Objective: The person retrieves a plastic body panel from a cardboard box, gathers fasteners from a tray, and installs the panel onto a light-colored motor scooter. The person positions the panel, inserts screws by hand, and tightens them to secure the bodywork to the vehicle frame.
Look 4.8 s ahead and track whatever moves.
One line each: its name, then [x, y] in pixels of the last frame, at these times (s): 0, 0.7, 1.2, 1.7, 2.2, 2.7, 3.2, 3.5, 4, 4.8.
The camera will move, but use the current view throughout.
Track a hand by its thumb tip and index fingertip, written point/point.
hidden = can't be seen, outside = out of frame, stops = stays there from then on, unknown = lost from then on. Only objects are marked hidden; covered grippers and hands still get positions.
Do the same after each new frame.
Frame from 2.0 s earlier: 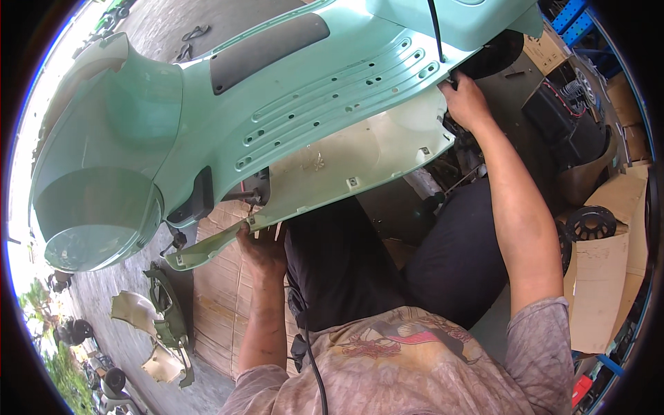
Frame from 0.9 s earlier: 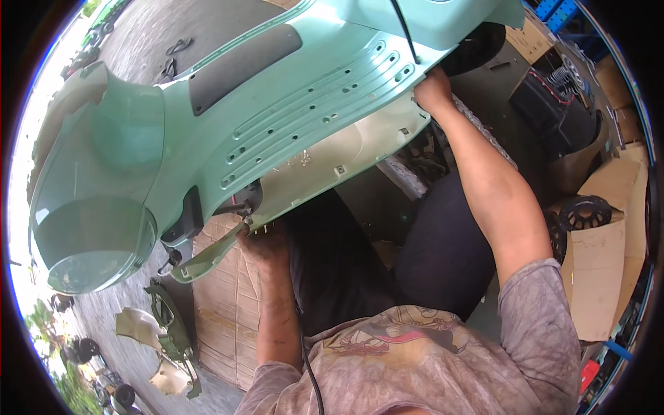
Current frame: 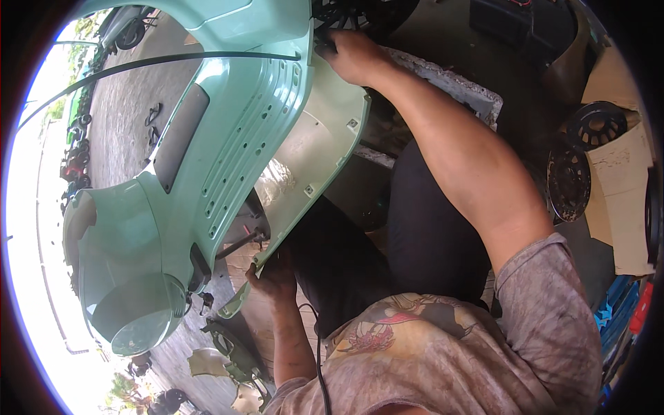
long pale green plastic body panel: [306, 161] [299, 177] [293, 179] [294, 169] stops
left hand: [251, 265]/[266, 244] [308, 269]/[300, 261] [349, 157]/[323, 124] [378, 70]/[328, 37] [368, 54]/[343, 39] [376, 55]/[331, 37] [376, 56]/[330, 36] stops
right hand: [318, 49]/[324, 42] [341, 57]/[344, 37] [344, 56]/[347, 39] [351, 57]/[358, 42] [352, 51]/[363, 47] [364, 48]/[376, 47] [369, 28]/[366, 29] [366, 41]/[363, 41] [368, 41]/[368, 40] [362, 37]/[371, 32]

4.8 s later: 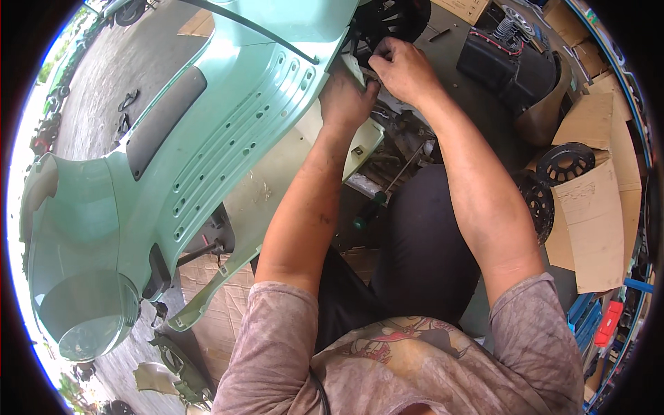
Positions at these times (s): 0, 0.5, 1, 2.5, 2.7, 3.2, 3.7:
long pale green plastic body panel: [274, 178] [270, 183] [276, 183] [336, 157] [338, 165] [353, 154] [322, 133]
left hand: [377, 84]/[336, 58] [379, 80]/[334, 54] [380, 80]/[335, 53] [344, 93]/[333, 80] [332, 100]/[317, 82] [322, 109]/[292, 80] [341, 97]/[316, 76]
right hand: [371, 59]/[378, 57] [366, 66]/[375, 61] [365, 64]/[373, 63] [335, 73]/[341, 75] [344, 69]/[342, 71] [352, 64]/[349, 64] [358, 69]/[358, 68]

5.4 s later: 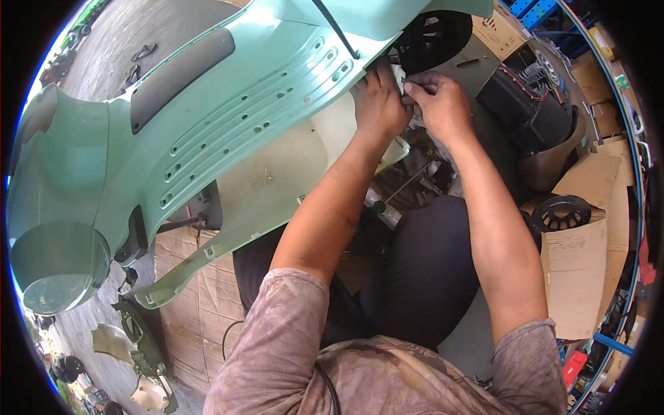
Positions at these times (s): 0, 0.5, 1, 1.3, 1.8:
long pale green plastic body panel: [288, 171] [281, 171] [281, 182] [280, 186] [286, 174]
left hand: [405, 94]/[376, 55] [408, 94]/[388, 59] [414, 101]/[395, 63] stops
right hand: [406, 83]/[409, 84] [407, 81]/[414, 81] [423, 79]/[425, 81] [416, 89]/[420, 91] [409, 92]/[414, 94]

